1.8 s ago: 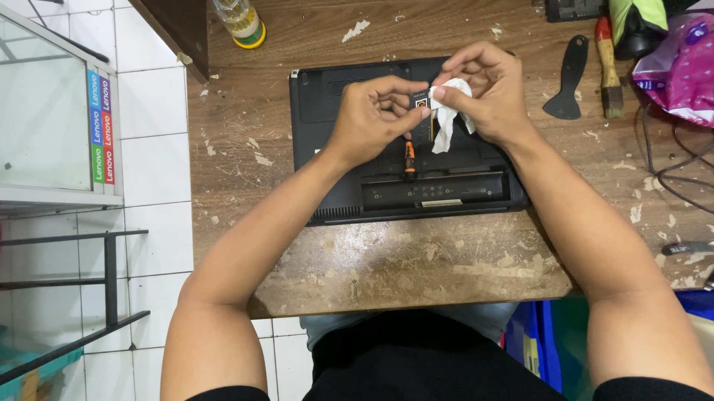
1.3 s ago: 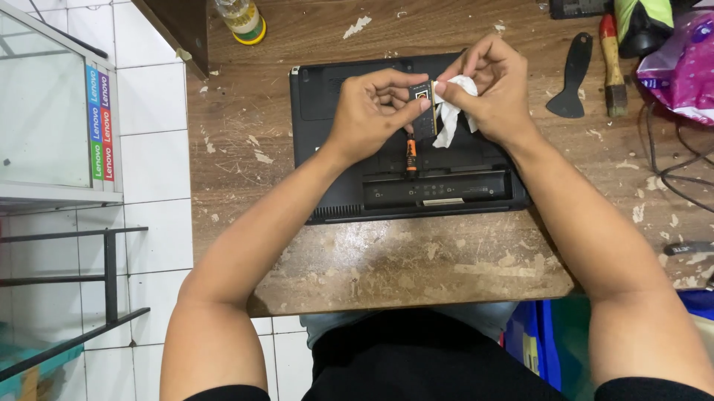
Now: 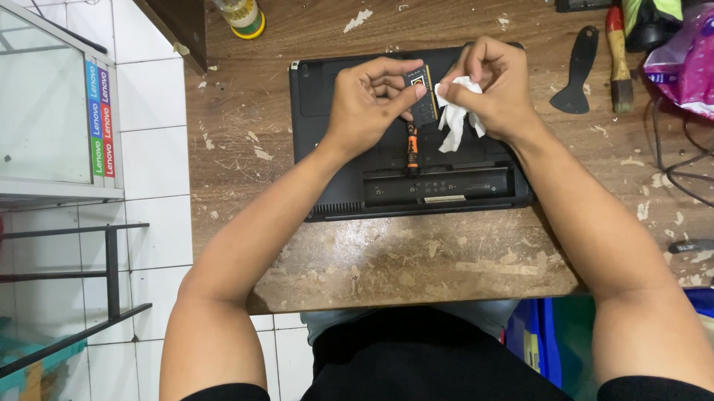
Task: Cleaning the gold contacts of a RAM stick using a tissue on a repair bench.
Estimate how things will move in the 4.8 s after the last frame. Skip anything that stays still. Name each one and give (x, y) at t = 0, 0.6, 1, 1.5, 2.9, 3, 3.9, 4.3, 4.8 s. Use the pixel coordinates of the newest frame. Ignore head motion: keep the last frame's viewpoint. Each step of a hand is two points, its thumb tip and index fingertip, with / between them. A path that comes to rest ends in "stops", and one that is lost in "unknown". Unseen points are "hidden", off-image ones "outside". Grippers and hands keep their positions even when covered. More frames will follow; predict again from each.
left hand: (426, 90)/(424, 64) (422, 86)/(420, 60) (421, 84)/(418, 59) (419, 83)/(415, 57) (418, 81)/(414, 55) (417, 81)/(413, 54) (421, 87)/(412, 80) (412, 78)/(410, 63) (422, 95)/(415, 78)
right hand: (438, 85)/(476, 83) (439, 85)/(478, 84) (430, 100)/(469, 98) (434, 98)/(476, 92) (442, 90)/(477, 86) (439, 103)/(476, 94) (432, 88)/(432, 73) (433, 97)/(427, 86) (428, 100)/(433, 94)

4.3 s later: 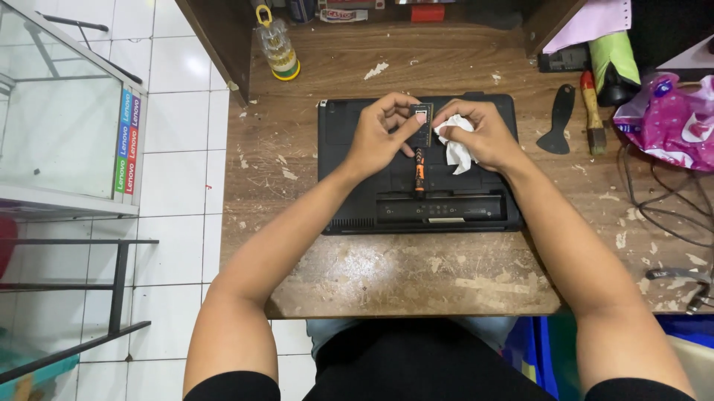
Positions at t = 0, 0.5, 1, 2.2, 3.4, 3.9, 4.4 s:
black RAM stick: (421, 125) (428, 122) (437, 120) (424, 126) (427, 133) (424, 128) (424, 134)
left hand: (422, 117)/(420, 105) (429, 131)/(424, 117) stops
right hand: (438, 133)/(434, 124) (434, 135)/(438, 131) (434, 136)/(436, 120) (448, 119)/(450, 88) (453, 106)/(460, 93) (443, 112)/(438, 111) (437, 121)/(435, 121)

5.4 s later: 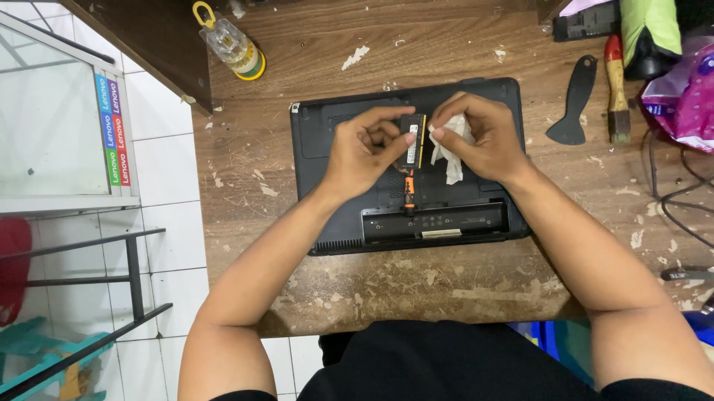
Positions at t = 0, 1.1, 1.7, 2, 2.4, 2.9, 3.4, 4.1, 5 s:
crumpled white tissue: (451, 146) (447, 149) (448, 153) (450, 148) (452, 148) (447, 158) (448, 162) (455, 147) (452, 154)
left hand: (409, 139)/(408, 111) (416, 150)/(417, 121) (414, 148)/(418, 121) (419, 153)/(422, 126) (418, 154)/(422, 128) (413, 148)/(418, 123) (412, 146)/(417, 121) (412, 144)/(415, 118) (416, 153)/(419, 126)
right hand: (430, 127)/(432, 123) (429, 130)/(432, 125) (428, 132)/(428, 132) (433, 127)/(432, 127) (435, 131)/(434, 129) (426, 145)/(424, 148) (422, 155)/(421, 158) (434, 128)/(435, 131) (430, 135)/(430, 138)

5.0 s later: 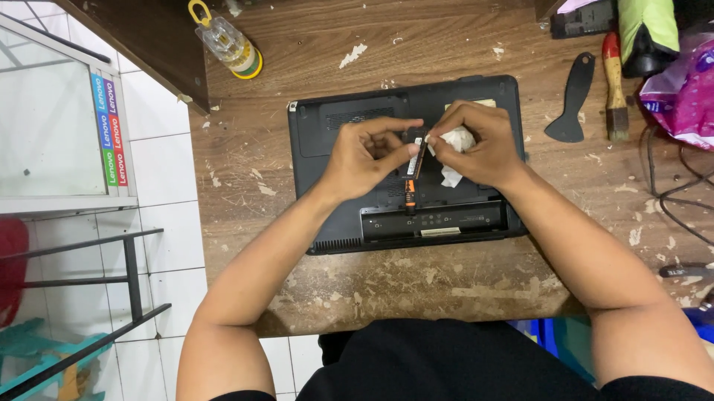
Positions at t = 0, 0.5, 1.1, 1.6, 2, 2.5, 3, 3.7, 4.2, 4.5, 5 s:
black RAM stick: (415, 154) (416, 152) (415, 152) (413, 149) (409, 137) (410, 144) (409, 143) (407, 137) stops
crumpled white tissue: (452, 153) (451, 154) (450, 163) (462, 137) (450, 158) (451, 157) (451, 163) stops
left hand: (416, 152)/(419, 125) (415, 149)/(418, 123) (415, 149)/(416, 125) (413, 142)/(414, 119) (409, 131)/(405, 112) (410, 138)/(407, 122) (407, 137)/(402, 123) (405, 130)/(398, 113) (408, 133)/(401, 121) (405, 131)/(399, 116) (403, 130)/(397, 114)
right hand: (430, 133)/(430, 137) (429, 135)/(430, 138) (422, 150)/(424, 154) (444, 106)/(449, 108) (424, 141)/(424, 145) (424, 143)/(423, 147) (422, 154)/(420, 159) (428, 152)/(433, 156) (426, 147)/(433, 152) (430, 140)/(436, 143) (427, 147)/(432, 151)

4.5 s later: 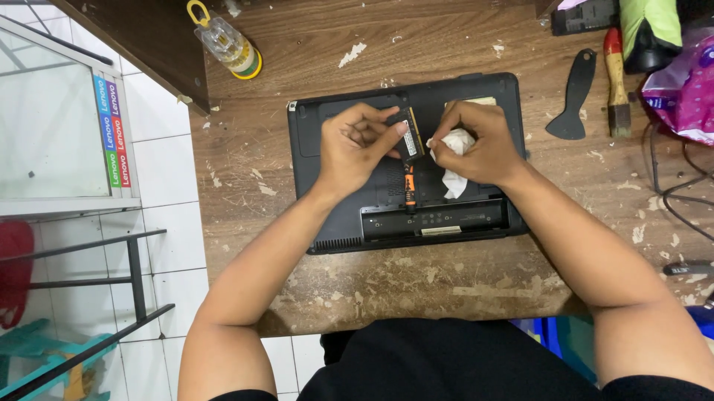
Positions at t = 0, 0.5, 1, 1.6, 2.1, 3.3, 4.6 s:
black RAM stick: (406, 135) (405, 134) (407, 136) (410, 140) (408, 138) (401, 120) (413, 131)
crumpled white tissue: (453, 159) (452, 163) (452, 161) (448, 158) (449, 154) (458, 144) (447, 150)
left hand: (403, 129)/(397, 115) (401, 129)/(395, 113) (406, 131)/(399, 118) (408, 133)/(407, 117) (406, 130)/(404, 114) (394, 125)/(377, 88) (411, 141)/(405, 109)
right hand: (429, 138)/(435, 141) (425, 145)/(430, 149) (426, 141)/(432, 143) (423, 139)/(425, 142) (427, 130)/(430, 136) (452, 106)/(447, 105) (435, 126)/(438, 118)

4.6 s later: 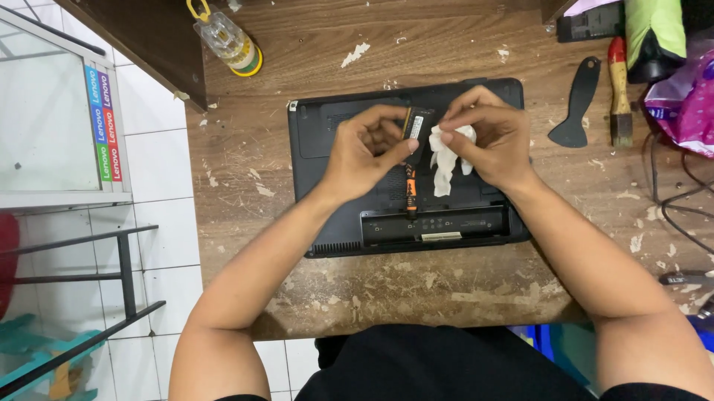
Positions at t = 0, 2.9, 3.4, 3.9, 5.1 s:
black RAM stick: (416, 136) (421, 153) (422, 153) (419, 151) (418, 137)
left hand: (414, 146)/(409, 113) (369, 67)/(355, 72) unknown
right hand: (439, 131)/(441, 123) (430, 157)/(431, 127) (430, 157)/(430, 125) (428, 154)/(430, 122) (437, 140)/(447, 128)

